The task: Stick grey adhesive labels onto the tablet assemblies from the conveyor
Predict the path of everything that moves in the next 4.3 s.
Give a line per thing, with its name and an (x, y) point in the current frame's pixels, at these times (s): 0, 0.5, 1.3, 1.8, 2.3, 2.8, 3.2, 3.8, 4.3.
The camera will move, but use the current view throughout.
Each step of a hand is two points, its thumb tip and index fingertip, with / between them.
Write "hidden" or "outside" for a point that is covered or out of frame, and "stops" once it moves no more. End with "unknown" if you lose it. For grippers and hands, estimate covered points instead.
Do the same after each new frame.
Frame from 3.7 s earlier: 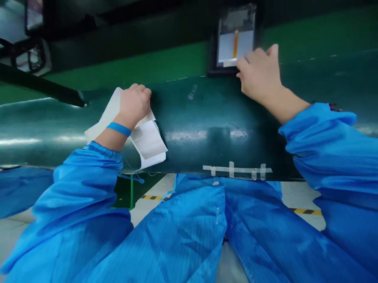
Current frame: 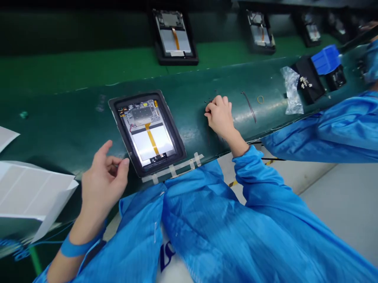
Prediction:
short folded sheet of grey labels: (37, 195) (37, 195) (37, 195) (37, 195) (37, 195) (37, 195) (37, 195) (41, 194) (8, 226)
left hand: (128, 162)/(111, 142) (161, 155)/(161, 153) (139, 168)/(142, 163) (157, 170)/(162, 164) (163, 169)/(168, 163) (162, 170)/(168, 163) (165, 171)/(169, 163) (17, 191)/outside outside
right hand: (208, 113)/(207, 114) (162, 151)/(161, 153) (170, 160)/(173, 163) (173, 159)/(174, 162) (173, 159)/(174, 163) (177, 157)/(177, 157) (177, 155)/(178, 157) (149, 157)/(152, 159) outside

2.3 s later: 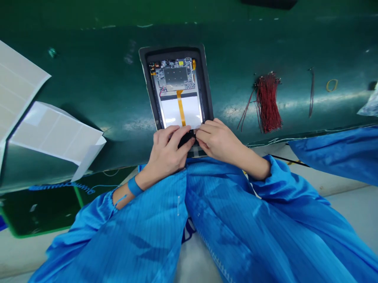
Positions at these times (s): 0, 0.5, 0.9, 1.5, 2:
short folded sheet of grey labels: (60, 134) (60, 134) (60, 134) (74, 140) (44, 166)
left hand: (187, 145)/(193, 140) (185, 146)/(193, 140) (188, 148)/(194, 141) (54, 132)/(2, 119) (0, 159)/(22, 143)
right hand: (199, 137)/(198, 141) (204, 136)/(203, 136) (205, 134)/(205, 136) (179, 129)/(181, 133) (21, 131)/(22, 135)

